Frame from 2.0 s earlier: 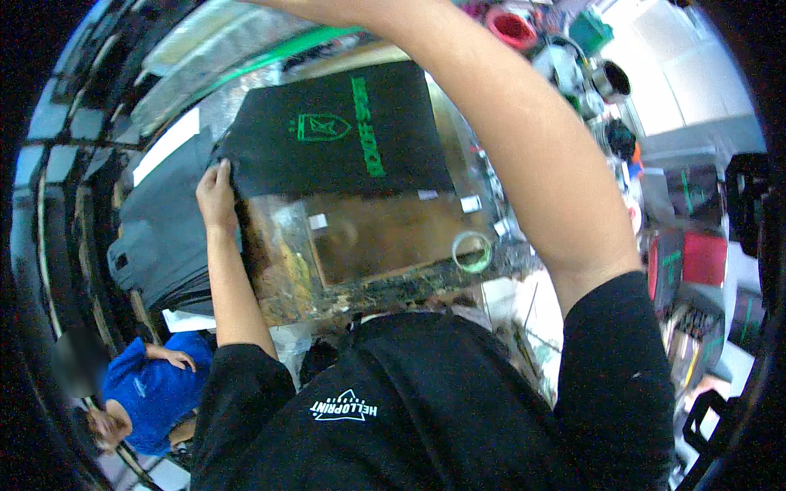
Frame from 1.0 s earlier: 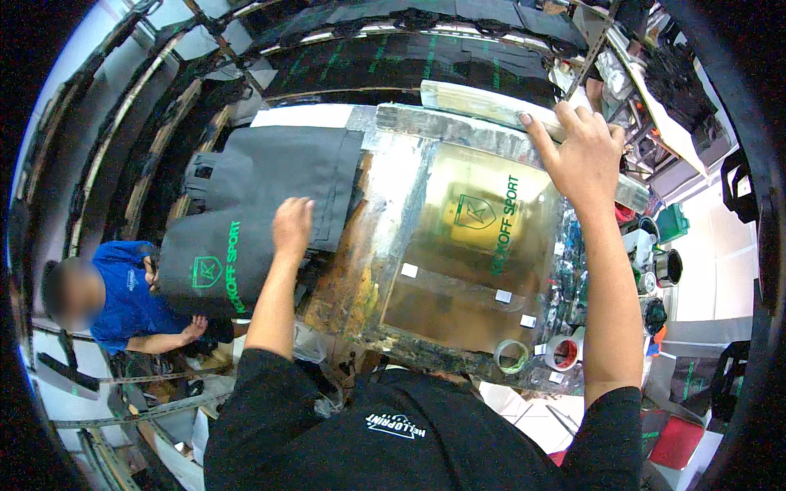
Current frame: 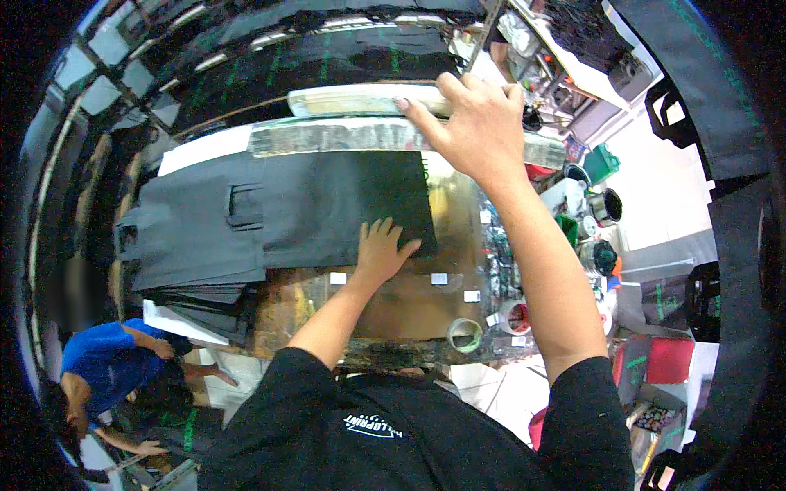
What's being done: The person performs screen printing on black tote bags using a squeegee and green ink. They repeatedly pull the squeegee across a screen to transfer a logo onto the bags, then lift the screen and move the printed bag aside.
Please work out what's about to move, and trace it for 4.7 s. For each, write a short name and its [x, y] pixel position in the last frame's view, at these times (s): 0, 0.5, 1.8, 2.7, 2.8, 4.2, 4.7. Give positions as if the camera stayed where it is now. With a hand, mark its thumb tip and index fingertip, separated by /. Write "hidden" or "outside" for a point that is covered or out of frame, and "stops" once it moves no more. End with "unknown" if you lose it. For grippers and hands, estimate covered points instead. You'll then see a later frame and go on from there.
wooden squeegee: [399, 101] [403, 96] [397, 228] [391, 139] [391, 138] [390, 181] [390, 267]
screen printing frame with green ink: [403, 135] [408, 129] [393, 201] [398, 207] stops
black tote bag: [344, 209] [397, 208] [293, 202] stops
left hand: [418, 248]/[400, 227] [440, 316]/[429, 267] [291, 273]/[322, 272] [292, 279]/[314, 288] [293, 278]/[316, 287] [381, 187]/[355, 179] [380, 273]/[355, 263]
right hand: [402, 109]/[445, 98] [404, 102]/[449, 91] [437, 248]/[436, 218] [416, 151]/[415, 127] [416, 150]/[415, 126] [423, 192]/[417, 172] [426, 267]/[422, 260]

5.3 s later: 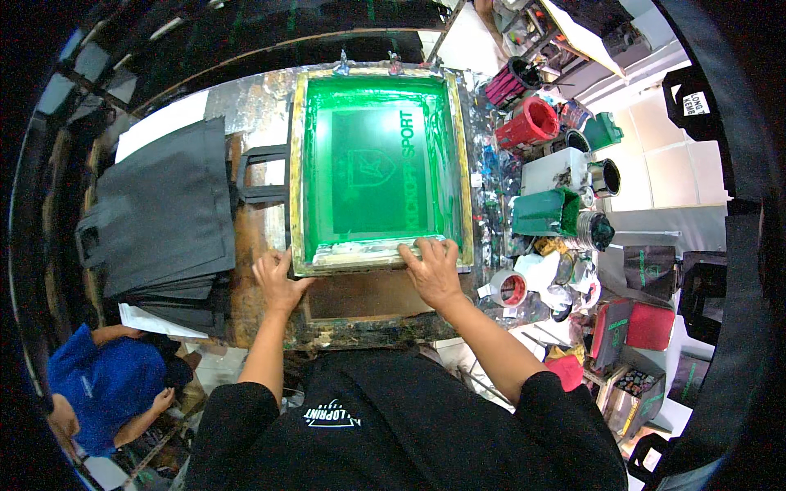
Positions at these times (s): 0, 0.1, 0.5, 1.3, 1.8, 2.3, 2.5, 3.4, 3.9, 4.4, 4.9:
wooden squeegee: [378, 253] [380, 251] [383, 206] [399, 37] [388, 44] [380, 32] [401, 34] [401, 40] [400, 38] [400, 38] [391, 38]
screen printing frame with green ink: [378, 169] [379, 168] [386, 152] [391, 91] [386, 96] [377, 88] [399, 89] [399, 95] [400, 95] [402, 93] [392, 90]
black tote bag: [263, 174] [263, 174] [263, 174] [374, 172] [318, 183] [155, 252] [170, 244] [170, 244] hidden hidden hidden
black tote bag: [166, 209] [166, 209] [166, 209] [166, 209] [166, 209] hidden hidden [171, 201] [358, 185] [366, 179] [374, 173]
left hand: [314, 279]/[287, 248] [312, 280]/[290, 249] [281, 241]/[249, 211] [308, 234]/[283, 223] [196, 197]/[184, 187] [124, 329]/[125, 333] [138, 303]/[129, 312] [250, 194]/[245, 189] [404, 262]/[389, 221] unknown
right hand: [410, 266]/[402, 246] [410, 264]/[402, 245] [419, 218]/[424, 176] [413, 38]/[456, 23] [415, 47]/[460, 35] [413, 44]/[457, 31] [421, 46]/[466, 34] [418, 49]/[461, 36] [413, 42]/[455, 31] [413, 46]/[458, 31] [419, 51]/[466, 33]

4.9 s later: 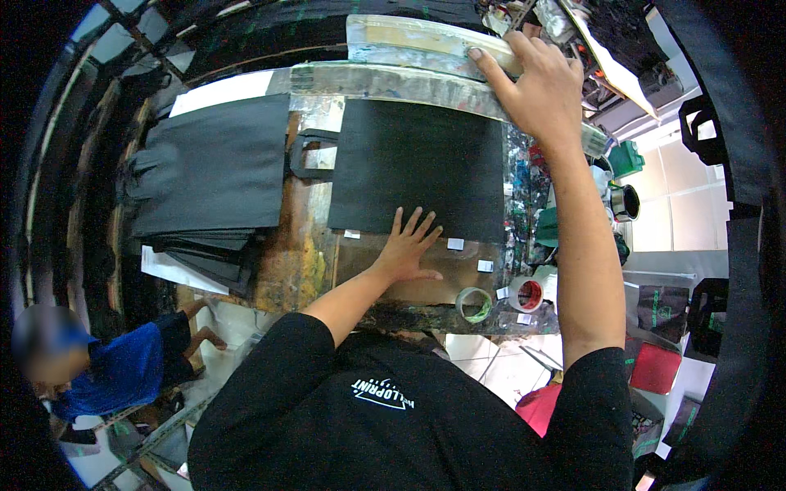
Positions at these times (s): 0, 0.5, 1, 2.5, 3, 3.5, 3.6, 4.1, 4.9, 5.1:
wooden squeegee: [454, 47] [453, 49] [447, 56] [420, 124] [419, 91] [421, 94] [422, 96] [416, 147] [409, 224] [410, 239]
screen printing frame with green ink: [448, 90] [448, 92] [445, 96] [423, 166] stops
black tote bag: [418, 169] [418, 169] [421, 173] [314, 146] stops
left hand: [442, 277]/[440, 227] [440, 273]/[435, 225] [432, 236]/[420, 199] [329, 240]/[348, 243] [335, 226]/[354, 265] [413, 100]/[390, 87] [413, 100]/[390, 90] [406, 153]/[382, 143] [391, 244]/[373, 206] [357, 261]/[328, 221]
right hand: [475, 58]/[511, 51] [476, 61]/[508, 43] [469, 62]/[505, 57] [451, 139]/[449, 116] [447, 105]/[448, 82] [449, 111]/[448, 93] [449, 114]/[448, 96] [449, 155]/[444, 142] [439, 237]/[438, 221] [434, 258]/[435, 236]

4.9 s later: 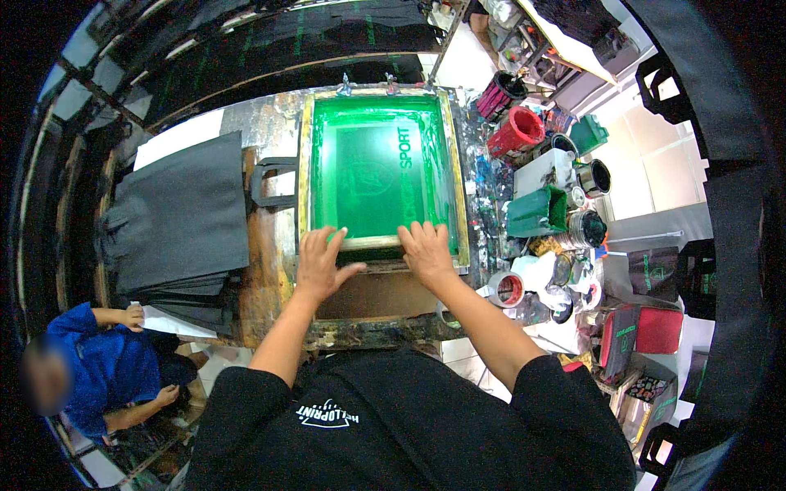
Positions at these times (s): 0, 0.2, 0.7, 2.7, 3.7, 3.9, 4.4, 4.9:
wooden squeegee: [375, 243] [378, 257] [379, 246] [385, 71] [370, 74] [370, 70] [376, 68] [375, 64]
screen printing frame with green ink: [382, 182] [382, 182] [382, 179] [394, 113] [377, 120] [378, 113] [381, 112] [382, 108]
black tote bag: [274, 183] [274, 183] [274, 183] [203, 264] [165, 460] hidden hidden hidden
black tote bag: [181, 211] [181, 211] [181, 211] [181, 211] [173, 216] [222, 212] [360, 199] [379, 190]
left hand: [360, 266]/[335, 232] [331, 287]/[296, 253] [316, 278]/[287, 250] [128, 294]/[120, 305] [232, 197]/[228, 199] [306, 191]/[299, 192] [411, 283]/[394, 235] [414, 293]/[405, 243]
right hand: [407, 250]/[403, 234] [406, 272]/[402, 250] [403, 261]/[412, 232] [400, 71]/[443, 67] [389, 69]/[432, 66] [389, 66]/[432, 64] stops

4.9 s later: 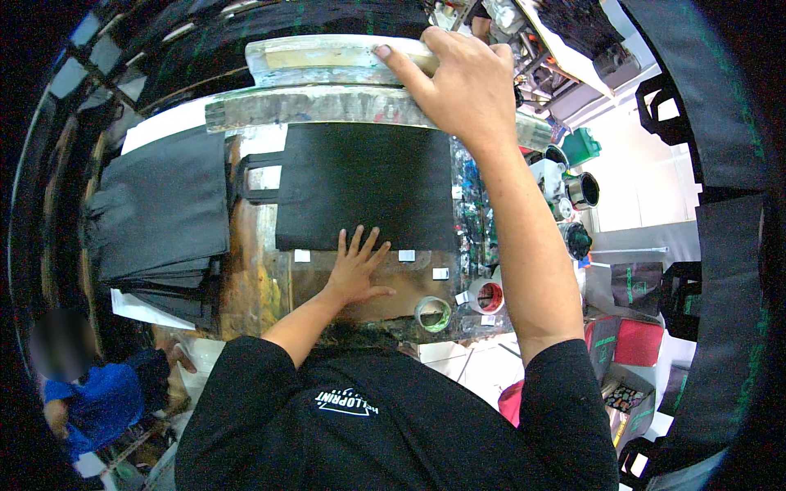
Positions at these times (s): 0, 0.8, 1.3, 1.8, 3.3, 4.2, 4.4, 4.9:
wooden squeegee: [371, 60] [356, 196] [363, 224] [358, 179] [361, 119] [358, 243] [357, 235] [363, 257]
screen printing frame with green ink: [375, 106] [360, 163] [360, 175] [365, 176] stops
black tote bag: [366, 188] [259, 176] stops
left hand: [394, 293]/[388, 243] [220, 241]/[274, 213] [269, 257]/[302, 255] [268, 257]/[297, 261] [351, 122]/[328, 116] [348, 249]/[323, 242] [342, 256]/[321, 223] [304, 281]/[276, 251]
right hand: [382, 58]/[432, 59] [385, 211]/[405, 182] [400, 242]/[403, 212] [395, 189]/[390, 167] [392, 136]/[388, 112] [394, 244]/[389, 234] [392, 243]/[387, 228] [387, 275]/[390, 254]

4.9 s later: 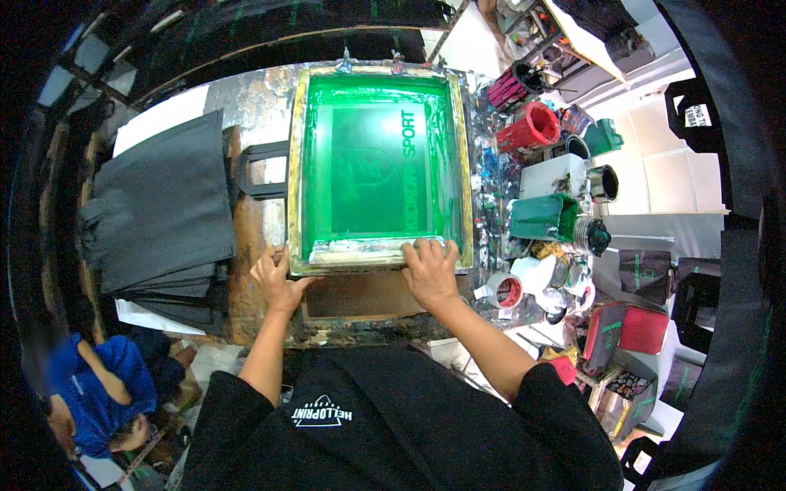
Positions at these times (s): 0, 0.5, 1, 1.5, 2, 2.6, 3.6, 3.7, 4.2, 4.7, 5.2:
wooden squeegee: [378, 252] [386, 136] [399, 49] [395, 47] [370, 42] [392, 49] [389, 46] [397, 46] [400, 53] [403, 43] [392, 47]
screen printing frame with green ink: [378, 169] [385, 140] [392, 99] [391, 95] [369, 93] [392, 97] [386, 93] [394, 93] [394, 102] [397, 91] [390, 90]
black tote bag: [259, 171] [259, 171] [380, 177] [373, 186] [161, 266] hidden hidden hidden hidden hidden hidden
black tote bag: [163, 203] [163, 203] [163, 203] [163, 203] [163, 203] [163, 203] [154, 206] [176, 195] [358, 187] [379, 176] [375, 180]
left hand: [315, 277]/[285, 247] [267, 192]/[226, 165] [311, 239]/[282, 224] [268, 187]/[259, 178] [111, 305]/[103, 306] [319, 228]/[311, 232] [231, 185]/[227, 182] [267, 179]/[262, 176] [403, 245]/[393, 215] [419, 273]/[407, 221] [414, 284]/[404, 232]
right hand: [404, 270]/[407, 248] [407, 150]/[451, 130] [414, 49]/[468, 51] [412, 43]/[459, 42] [420, 45]/[472, 49] [421, 49]/[471, 50] [426, 50]/[473, 52] [429, 48]/[477, 52] [415, 50]/[468, 54] [416, 41]/[470, 45] [415, 48]/[467, 47]

